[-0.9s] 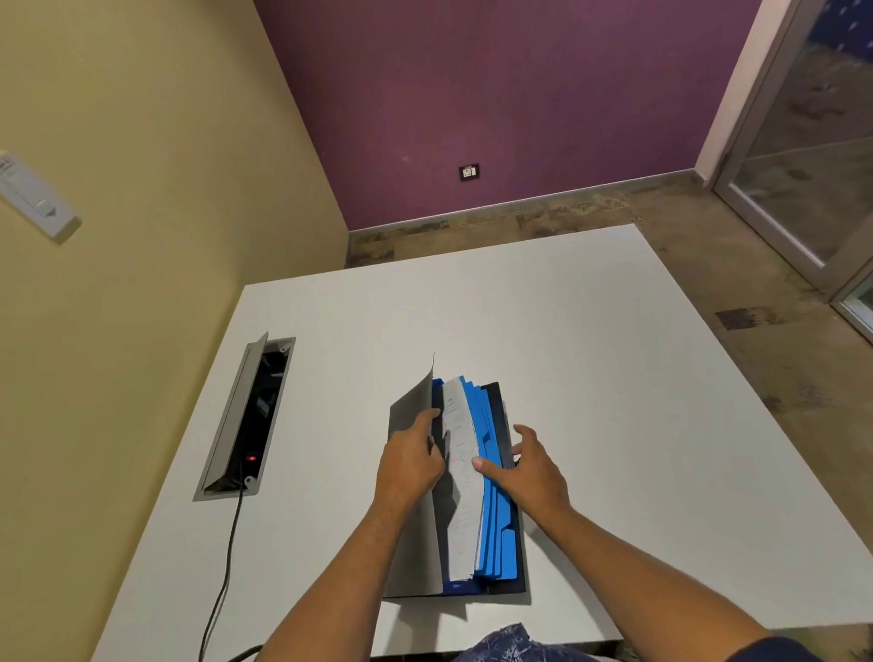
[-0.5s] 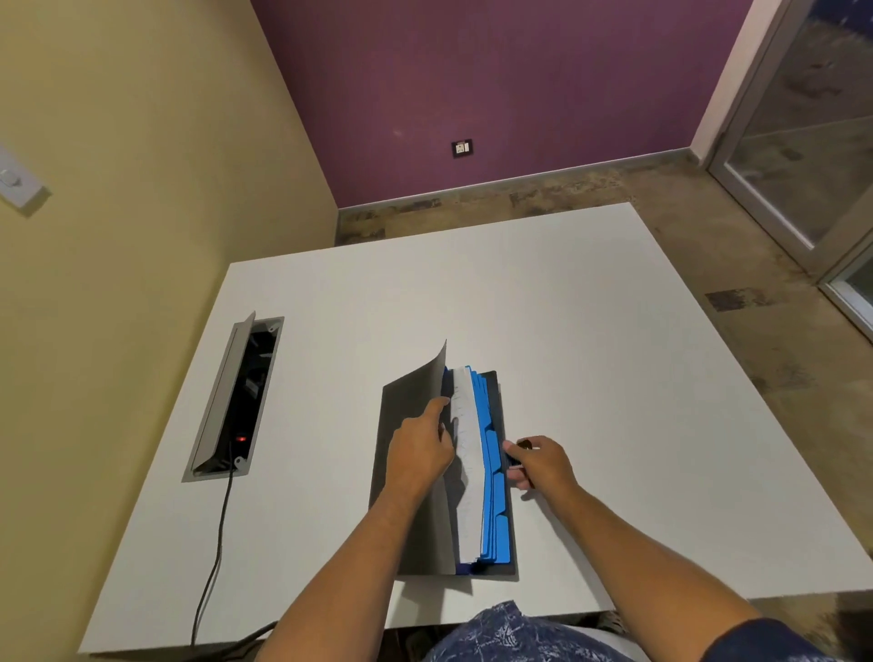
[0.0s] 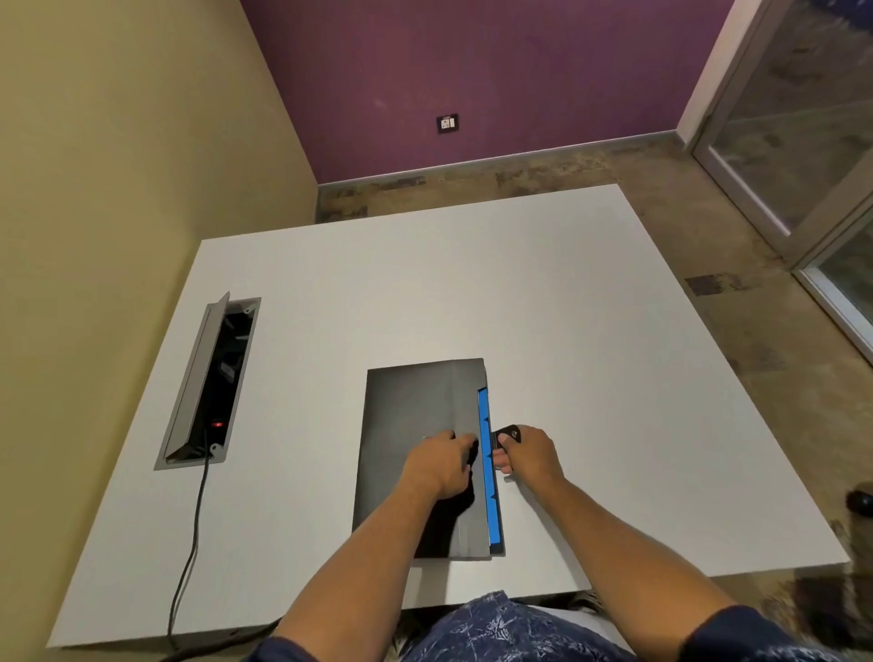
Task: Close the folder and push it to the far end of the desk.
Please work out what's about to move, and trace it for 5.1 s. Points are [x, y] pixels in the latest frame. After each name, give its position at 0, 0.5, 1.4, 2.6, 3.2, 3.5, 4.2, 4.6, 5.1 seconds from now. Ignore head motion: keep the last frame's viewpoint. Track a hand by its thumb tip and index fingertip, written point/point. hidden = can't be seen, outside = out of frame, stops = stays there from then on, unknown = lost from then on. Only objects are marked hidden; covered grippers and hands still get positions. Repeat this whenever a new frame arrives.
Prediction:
dark gray folder with blue dividers: [428, 453] [441, 446] [440, 448] [439, 449] [440, 449] [438, 448] [380, 361] [359, 339] [340, 332]
left hand: [467, 466]/[472, 436] [449, 497]/[452, 448] [432, 500]/[450, 452] [430, 505]/[449, 453] [405, 448]/[372, 439] [387, 446]/[363, 445] [323, 355]/[318, 362] [315, 362]/[315, 358] [297, 352]/[284, 344]
right hand: [504, 438]/[497, 444] [497, 455]/[489, 426] [509, 471]/[486, 435] [487, 451]/[485, 439] [484, 451]/[483, 442] [472, 433]/[486, 407] [415, 349]/[422, 335] [396, 329]/[400, 307] [369, 316]/[383, 310]

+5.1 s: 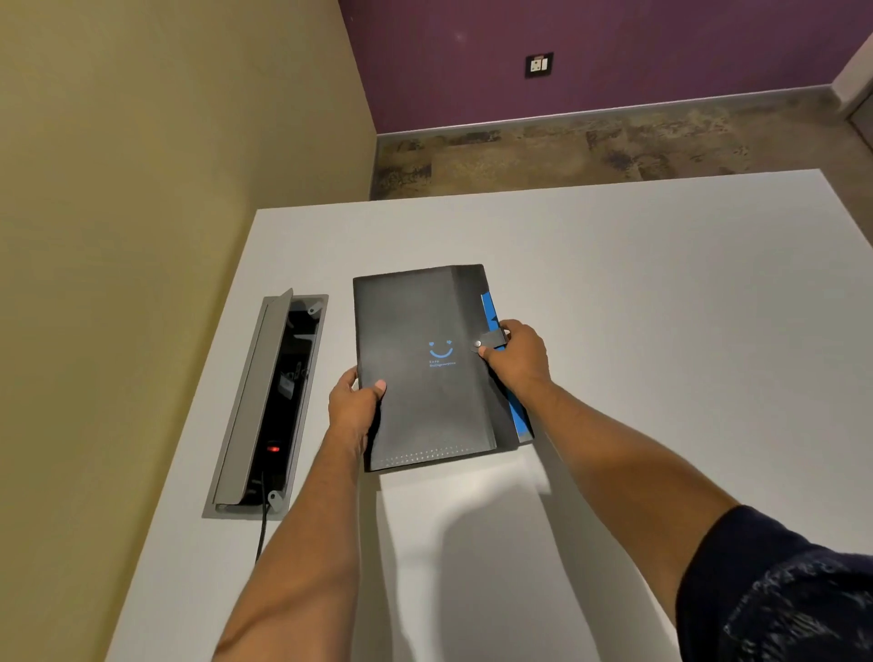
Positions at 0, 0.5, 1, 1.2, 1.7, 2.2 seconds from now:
dark gray folder with blue dividers: [435, 362] [419, 328] [415, 317] stops
left hand: [380, 385]/[360, 368] [370, 348]/[353, 336] [365, 332]/[348, 321] [366, 333]/[348, 323] [373, 335]/[351, 323] [411, 404]/[372, 329]
right hand: [476, 345]/[492, 336] [470, 333]/[457, 325] [468, 340]/[456, 301] [467, 333]/[457, 300] [466, 333]/[455, 300] [459, 397]/[449, 335]

